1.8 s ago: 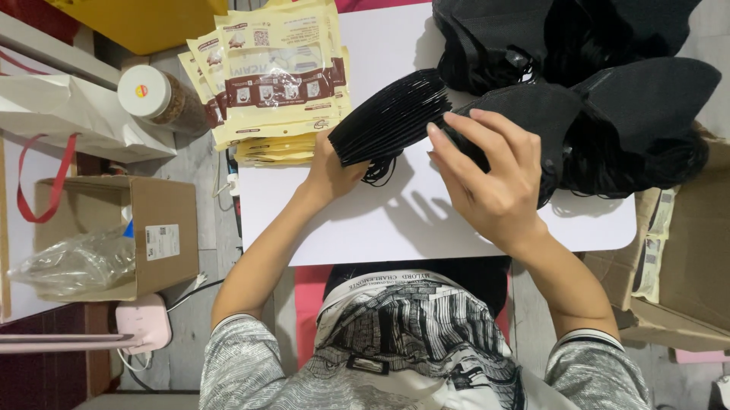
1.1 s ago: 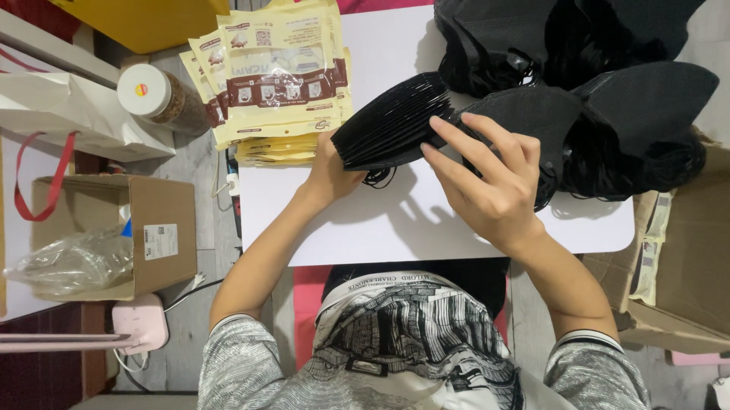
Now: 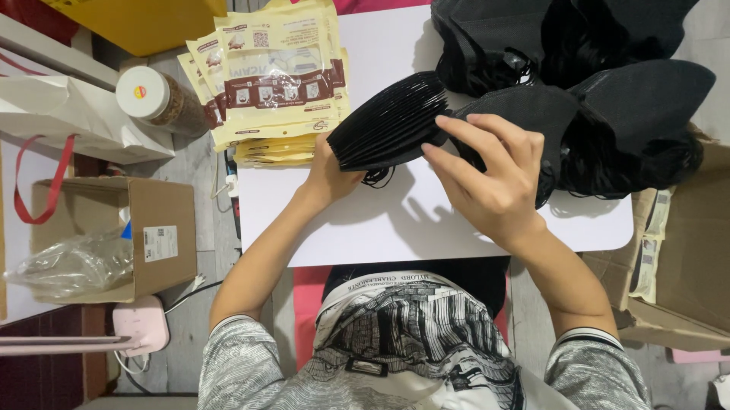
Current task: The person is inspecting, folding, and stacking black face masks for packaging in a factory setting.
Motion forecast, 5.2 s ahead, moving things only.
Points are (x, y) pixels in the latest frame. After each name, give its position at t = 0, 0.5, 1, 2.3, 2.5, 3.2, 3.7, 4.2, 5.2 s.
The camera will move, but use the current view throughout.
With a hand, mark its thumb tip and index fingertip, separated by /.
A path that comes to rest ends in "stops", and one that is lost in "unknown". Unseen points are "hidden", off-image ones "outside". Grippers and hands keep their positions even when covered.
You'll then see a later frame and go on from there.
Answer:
stack of black face masks: (388, 122) (387, 122) (391, 126) (396, 135) (395, 134) (397, 138) (397, 140) (397, 143) (408, 177)
left hand: (361, 153)/(355, 160) (363, 148)/(357, 157) (367, 150)/(351, 164) (401, 137)/(396, 128) (398, 139)/(396, 122) (399, 143)/(397, 117) (397, 143)/(399, 116) (395, 146)/(398, 112) (399, 171)/(414, 154)
right hand: (434, 143)/(427, 152) (432, 148)/(426, 156) (432, 144)/(426, 125) (441, 143)/(435, 123) (440, 145)/(432, 125) (440, 144)/(433, 133) (446, 141)/(434, 132) (439, 143)/(434, 121) (444, 162)/(464, 119)

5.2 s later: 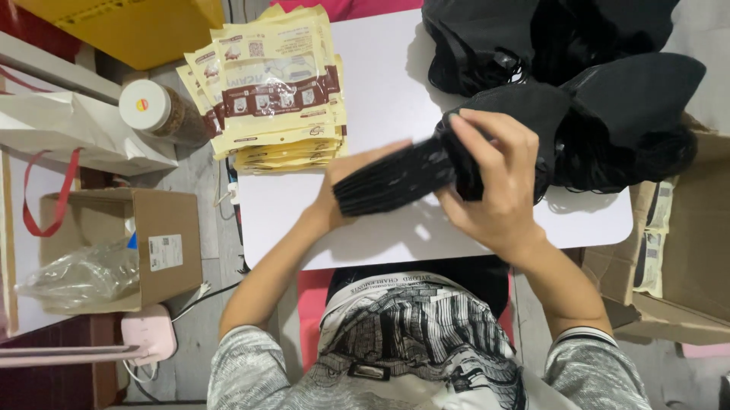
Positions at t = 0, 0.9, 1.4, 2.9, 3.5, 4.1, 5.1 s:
stack of black face masks: (401, 177) (396, 235) (389, 217) (382, 229) (382, 226) (387, 237) (387, 221)
left hand: (393, 171)/(408, 153) (402, 258)/(395, 217) (401, 227)/(382, 206) (377, 238)/(368, 218) (374, 235)/(361, 217) (397, 257)/(376, 231) (374, 218)/(365, 209)
right hand: (437, 161)/(453, 118) (404, 243)/(398, 223) (384, 243)/(394, 174) (387, 247)/(401, 197) (375, 242)/(390, 232) (373, 255)/(377, 223) (373, 237)/(388, 233)

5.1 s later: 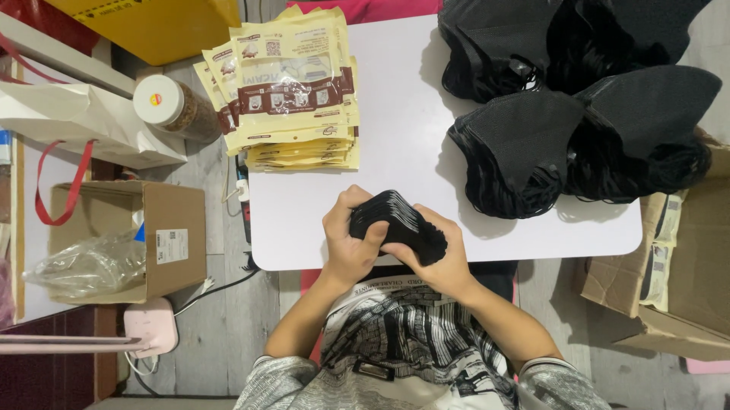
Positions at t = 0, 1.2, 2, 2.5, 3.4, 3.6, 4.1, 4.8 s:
stack of black face masks: (396, 225) (404, 219) (409, 219) (386, 236) (381, 229) (380, 230) (385, 216) (389, 233)
yellow and brown mask pouch: (291, 80) (291, 80) (288, 75) (295, 97) (309, 120) (311, 122) (317, 122) (329, 187)
left hand: (384, 222)/(374, 213) (278, 126)/(287, 110) (279, 135)/(296, 129) (314, 157)/(320, 151) (335, 193)/(351, 195) (337, 192)/(352, 192) (353, 201)/(356, 197) (336, 245)/(308, 185)
right hand: (381, 241)/(396, 238) (396, 230)/(398, 220) (398, 233)/(403, 223) (376, 251)/(385, 234) (375, 253)/(367, 218) (371, 247)/(365, 199) (371, 215)/(375, 194) (374, 231)/(382, 222)

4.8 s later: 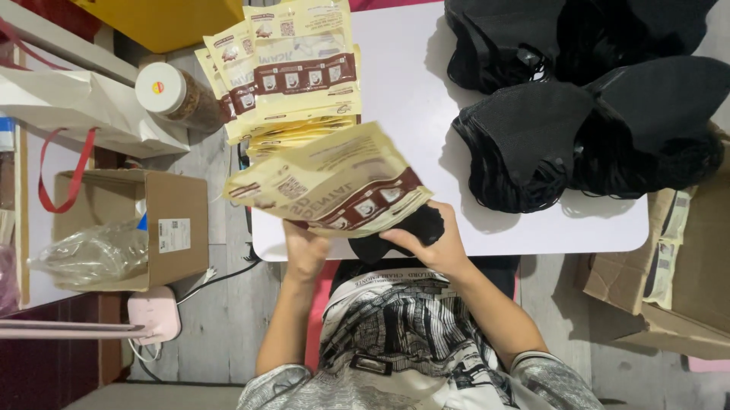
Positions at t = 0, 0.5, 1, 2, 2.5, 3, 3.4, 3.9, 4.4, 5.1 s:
stack of black face masks: (394, 230) (398, 220) (396, 218) (351, 199) (360, 213) (318, 199) (333, 226) (355, 248) (390, 197) (375, 192)
yellow and brown mask pouch: (333, 182) (337, 183) (336, 173) (338, 182) (355, 196) (322, 191) (305, 215) (355, 244) (385, 200) (367, 194)
left hand: (340, 241)/(312, 180) (380, 219)/(356, 188) (374, 217)/(350, 184) (356, 223)/(329, 184) (396, 247)/(384, 219) (337, 225)/(339, 193) (330, 244)/(337, 212) (394, 287)/(431, 198) (363, 243)/(364, 235) (429, 225)/(415, 200)
right hand: (379, 227)/(387, 218) (379, 223)/(390, 205) (390, 220)/(394, 203) (366, 224)/(367, 206) (361, 228)/(347, 205) (393, 267)/(362, 219) (383, 285)/(393, 223) (419, 243)/(414, 247) (438, 193)/(430, 195) (425, 193)/(410, 192)

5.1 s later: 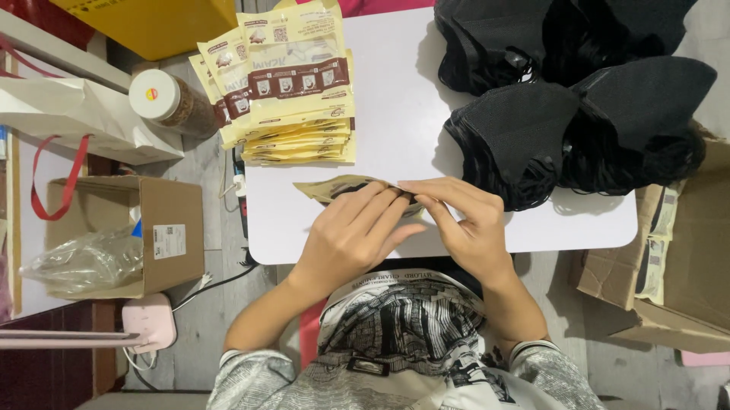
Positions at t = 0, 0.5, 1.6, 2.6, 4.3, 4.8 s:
yellow and brown mask pouch: (359, 194) (368, 208) (422, 260) (430, 271) hidden (675, 275)
left hand: (422, 223)/(407, 198) (420, 247)/(389, 220) (381, 281)/(378, 276) (424, 271)/(412, 278) (400, 220)/(415, 204) (405, 207)/(413, 200)
right hand: (416, 192)/(402, 191) (416, 219)/(409, 202) (472, 252)/(462, 248) (455, 272)/(458, 278) unknown

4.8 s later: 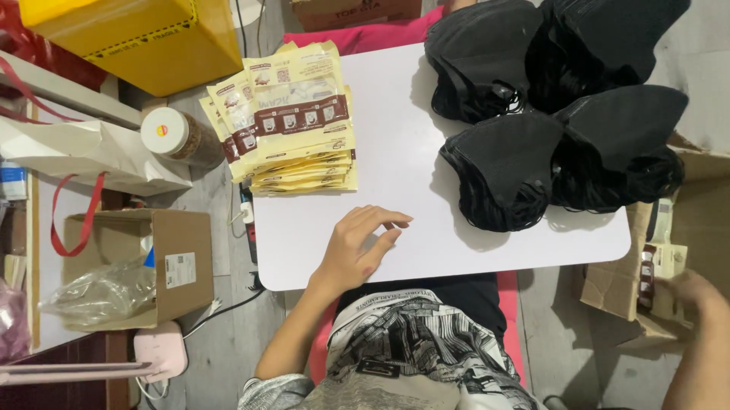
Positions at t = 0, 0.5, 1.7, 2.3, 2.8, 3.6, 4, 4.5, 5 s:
black folded face mask: (504, 159) (504, 159) (504, 159) (504, 159) (504, 159) (497, 157) (513, 148) (516, 147) (512, 168)
left hand: (400, 231)/(407, 224) (399, 171)/(408, 199) (391, 138)/(426, 154) (388, 135)/(416, 155) (389, 138)/(413, 162) (392, 142)/(415, 167) (391, 141)/(417, 159) (390, 140)/(416, 155) (393, 142)/(422, 157)
right hand: (653, 276)/(672, 278) (633, 154)/(648, 155) (528, 134)/(535, 108) (524, 130)/(537, 112) (521, 127)/(532, 111) (529, 124)/(537, 109) (535, 111)/(540, 109) (535, 100)/(534, 109) (536, 122)/(547, 128)

